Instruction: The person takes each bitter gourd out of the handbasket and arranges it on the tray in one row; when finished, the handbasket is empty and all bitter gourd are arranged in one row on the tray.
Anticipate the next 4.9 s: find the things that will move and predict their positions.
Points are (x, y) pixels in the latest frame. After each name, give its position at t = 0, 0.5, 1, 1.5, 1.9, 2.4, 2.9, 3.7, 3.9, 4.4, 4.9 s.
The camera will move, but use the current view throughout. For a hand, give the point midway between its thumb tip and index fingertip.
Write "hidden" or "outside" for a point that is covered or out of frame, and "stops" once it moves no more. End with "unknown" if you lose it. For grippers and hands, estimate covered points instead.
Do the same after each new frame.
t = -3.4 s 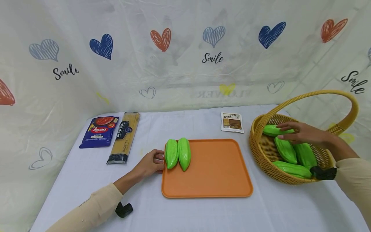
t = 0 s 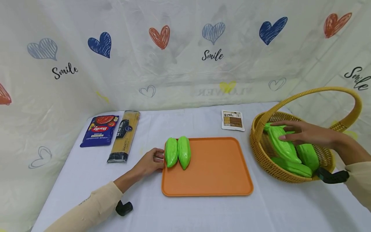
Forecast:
green bitter gourd: (283, 144) (284, 153) (277, 161) (265, 162) (252, 163) (240, 165) (232, 163) (224, 161) (221, 160) (216, 159) (212, 158)
right hand: (282, 132) (280, 138) (274, 145) (263, 148) (251, 149) (240, 151) (231, 150) (223, 147) (221, 147) (217, 149) (213, 146)

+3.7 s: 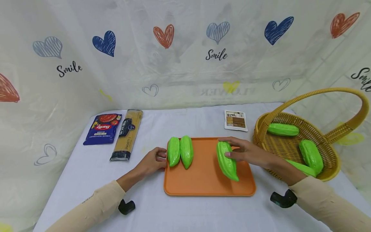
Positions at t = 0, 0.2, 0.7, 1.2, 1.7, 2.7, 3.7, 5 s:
green bitter gourd: (227, 161) (225, 160) (219, 160) (215, 158) (210, 156) (202, 152) (199, 150) (199, 150)
right hand: (226, 148) (224, 148) (220, 149) (216, 146) (211, 145) (204, 142) (202, 140) (222, 149)

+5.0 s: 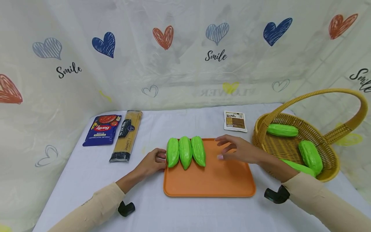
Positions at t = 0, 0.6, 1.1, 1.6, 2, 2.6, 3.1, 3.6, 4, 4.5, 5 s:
right hand: (222, 149) (250, 159) (271, 150) (288, 131) (294, 129) (290, 126) (287, 129) (284, 130) (284, 129) (286, 126) (280, 127)

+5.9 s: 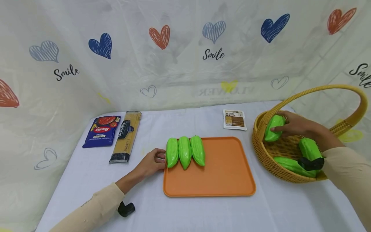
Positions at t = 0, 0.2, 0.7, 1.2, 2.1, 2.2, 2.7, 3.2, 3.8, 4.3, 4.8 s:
green bitter gourd: (274, 128) (275, 128) (276, 132) (280, 138) (281, 156) (279, 157) (263, 163) (248, 166) (235, 161) (229, 160) (225, 159)
right hand: (280, 121) (280, 121) (282, 123) (284, 127) (282, 143) (280, 144) (266, 153) (251, 155) (237, 152) (231, 150) (226, 150)

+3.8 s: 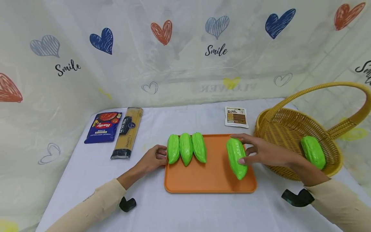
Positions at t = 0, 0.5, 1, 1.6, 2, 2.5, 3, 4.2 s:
green bitter gourd: (237, 159) (231, 157) (227, 157) (220, 153) (218, 151) (215, 149) (212, 147) (212, 147)
right hand: (239, 149) (233, 148) (228, 148) (221, 145) (219, 142) (217, 140) (214, 139) (218, 138)

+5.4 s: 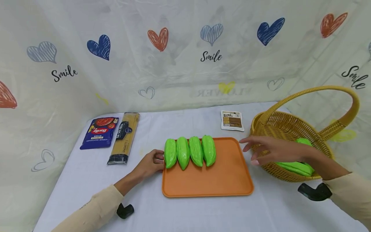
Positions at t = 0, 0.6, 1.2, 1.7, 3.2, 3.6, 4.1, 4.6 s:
green bitter gourd: (306, 151) (306, 151) (306, 151) (306, 151) (301, 152) (300, 150) (298, 143) (296, 139)
right hand: (251, 153) (279, 140) (291, 129) (291, 129) (294, 143) (294, 139) (294, 133) (295, 128)

